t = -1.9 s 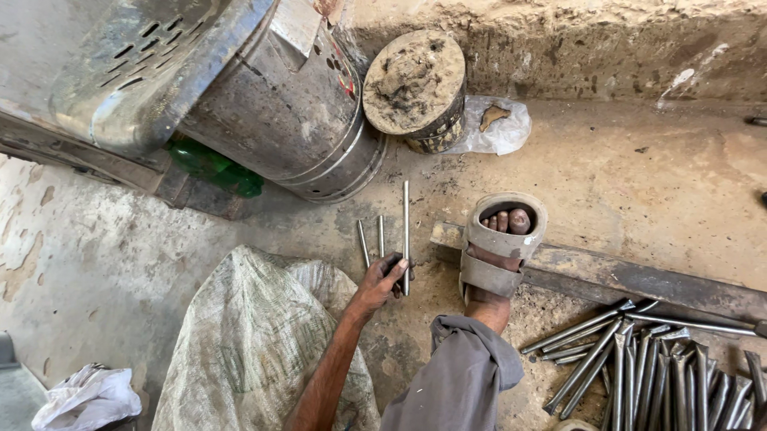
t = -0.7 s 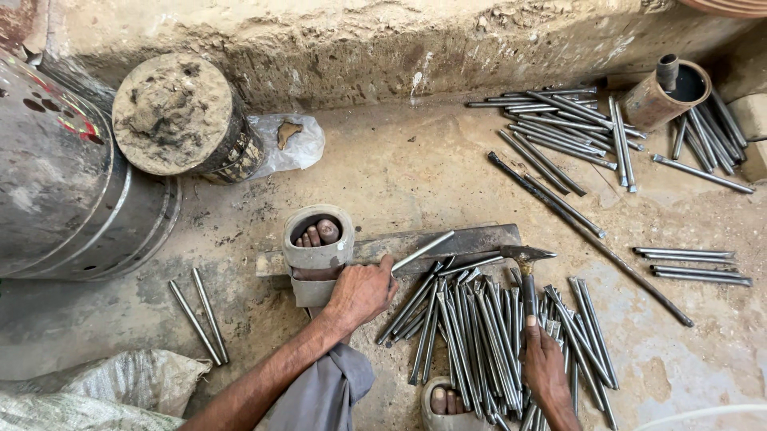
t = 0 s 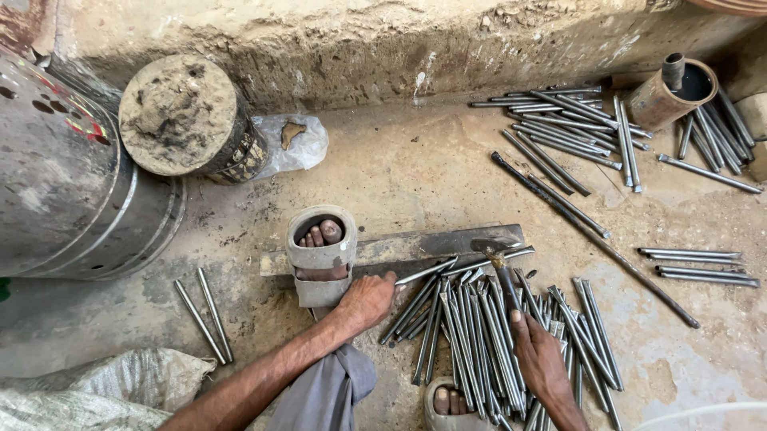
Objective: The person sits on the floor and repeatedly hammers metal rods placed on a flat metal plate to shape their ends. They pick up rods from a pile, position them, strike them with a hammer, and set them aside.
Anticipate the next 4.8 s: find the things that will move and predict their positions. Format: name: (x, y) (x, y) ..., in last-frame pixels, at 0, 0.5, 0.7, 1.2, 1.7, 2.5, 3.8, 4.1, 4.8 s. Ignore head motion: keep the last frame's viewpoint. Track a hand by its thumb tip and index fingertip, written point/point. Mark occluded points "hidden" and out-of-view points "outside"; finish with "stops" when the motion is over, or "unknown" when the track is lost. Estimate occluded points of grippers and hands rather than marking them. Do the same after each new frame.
hammer: (507, 285) (514, 284) (509, 275) (520, 252) (542, 254) (494, 275) (503, 281) (505, 283) (512, 274)
short steel rod: (423, 273) (428, 257) (430, 259) (431, 259) (431, 260) (430, 260) (435, 261) stops
left hand: (399, 287)/(389, 285) (398, 282)/(392, 281) (399, 282)/(392, 282) (401, 282)/(391, 281) (400, 288)/(394, 282) (403, 281)/(394, 280) (395, 281)/(399, 267) stops
right hand: (520, 319)/(514, 338) (526, 316)/(521, 333) (520, 309)/(516, 323) (537, 300)/(528, 305) (550, 297)/(543, 306) (514, 300)/(517, 310) (515, 313)/(511, 324) (515, 318)/(507, 331) (524, 310)/(514, 322)

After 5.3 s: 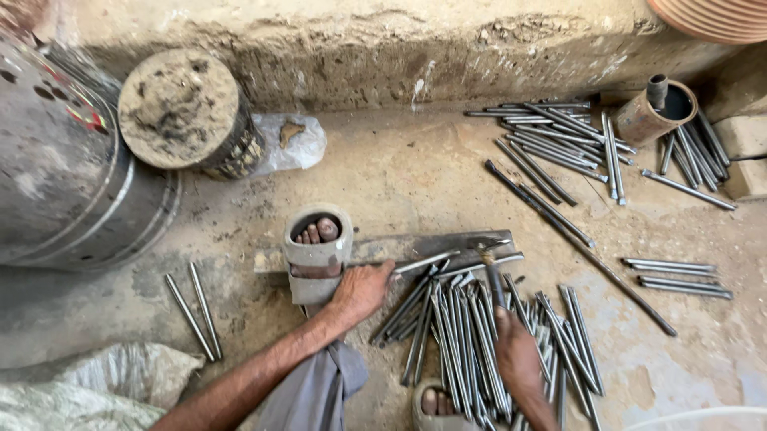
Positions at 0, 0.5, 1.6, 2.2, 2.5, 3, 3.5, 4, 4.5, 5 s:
hammer: (494, 279) (494, 283) (473, 288) (509, 277) (485, 290) (483, 286) (499, 278) (483, 283) (538, 268) (514, 264)
right hand: (503, 303)/(497, 317) (500, 309)/(501, 314) (490, 320)/(493, 324) (519, 318)/(507, 328) (496, 315)/(493, 317) (496, 304)/(488, 312) (506, 309)/(509, 319) (496, 316)/(495, 321) (535, 315)/(519, 317) (518, 307)/(508, 311)

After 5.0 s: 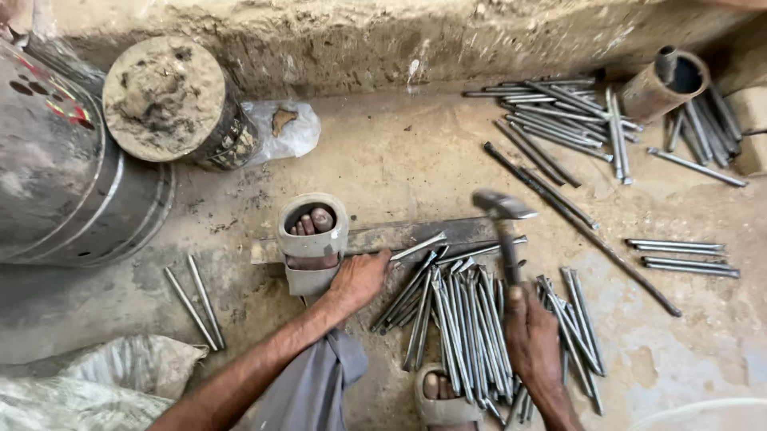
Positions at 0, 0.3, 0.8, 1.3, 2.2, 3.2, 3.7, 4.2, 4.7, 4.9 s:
hammer: (508, 249) (461, 260) (494, 252) (488, 257) (470, 268) (467, 272) (476, 266) (464, 271) (455, 267) (484, 267)
right hand: (512, 292)/(503, 296) (478, 291)/(480, 299) (501, 281)/(491, 306) (493, 287)/(481, 306) (480, 297)/(481, 301) (483, 301)/(485, 305) (485, 298)/(480, 308) (481, 300)/(479, 306) (471, 299)/(470, 304) (483, 300)/(477, 306)

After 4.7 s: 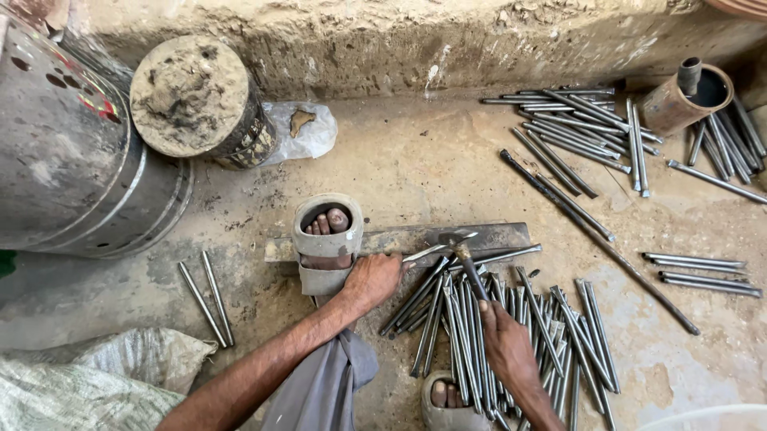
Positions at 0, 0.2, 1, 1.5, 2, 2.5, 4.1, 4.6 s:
hammer: (472, 275) (502, 276) (503, 286) (496, 276) (513, 274) (498, 287) hidden hidden
short steel rod: (218, 297) (218, 297) (218, 297) (218, 297) (218, 297) (218, 297) (218, 297) (241, 263)
left hand: (406, 264)/(391, 268) (407, 267)/(391, 271) (407, 266)/(398, 258) (397, 264)/(399, 254) (391, 263)/(394, 257) (398, 267)/(394, 263) (222, 312)/(198, 317) (239, 291)/(239, 295)
right hand: (488, 308)/(486, 313) (502, 310)/(493, 316) (513, 319)/(502, 335) (508, 318)/(502, 319) (517, 314)/(506, 320) (498, 320)/(496, 319) unknown

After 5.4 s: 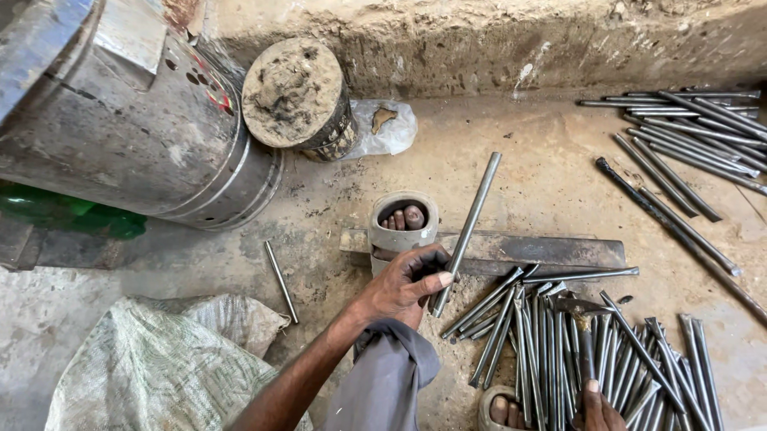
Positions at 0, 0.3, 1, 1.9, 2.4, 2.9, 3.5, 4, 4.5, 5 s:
hammer: (587, 350) (583, 341) (582, 341) (582, 346) (613, 316) (611, 301) (663, 290) (713, 285) (686, 306) (611, 304)
short steel rod: (467, 233) (480, 237) (501, 289) (511, 273) (510, 274) (513, 274) stops
left hand: (447, 281)/(447, 277) (444, 276)/(443, 256) (457, 296)/(455, 277) (471, 295)/(467, 274) (477, 292)/(470, 275) (476, 291)/(471, 275) (478, 294)/(476, 279) (480, 291)/(476, 281) (477, 295)/(474, 287) (482, 292)/(478, 281)
right hand: (581, 383)/(585, 367) (586, 371)/(585, 388) (575, 373)/(589, 384) (575, 375)/(592, 383) (624, 359)/(606, 376) (633, 347)/(618, 361) (672, 355)/(650, 370) (706, 359)/(674, 355) (676, 362)/(651, 362) (615, 349)/(604, 363)

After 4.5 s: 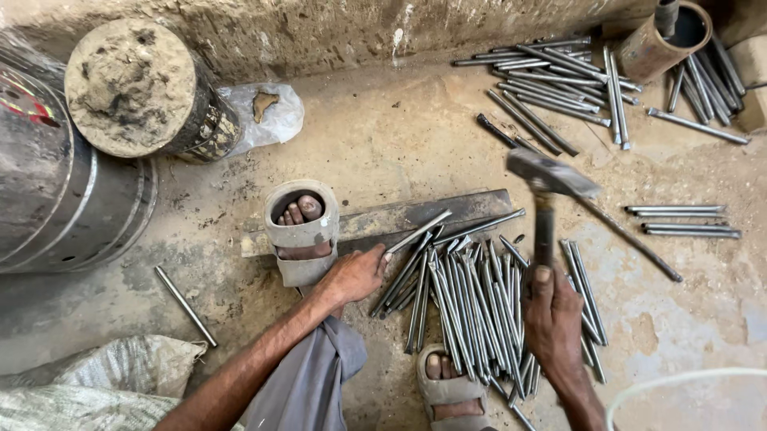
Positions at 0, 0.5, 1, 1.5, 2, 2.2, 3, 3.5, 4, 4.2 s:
hammer: (544, 227) (497, 240) (487, 248) (485, 249) (485, 241) (525, 224) (486, 242) stops
left hand: (384, 261)/(382, 254) (386, 257)/(382, 247) (386, 250)/(381, 232) (387, 252)/(383, 241) stops
right hand: (542, 275)/(528, 280) (505, 277)/(500, 291) (497, 282)/(505, 280) (495, 283)/(490, 295) (497, 275)/(495, 278) (534, 272)/(520, 276) (495, 269)/(501, 274) (498, 270)/(505, 273) (499, 275)/(499, 281) (501, 276)/(504, 277)

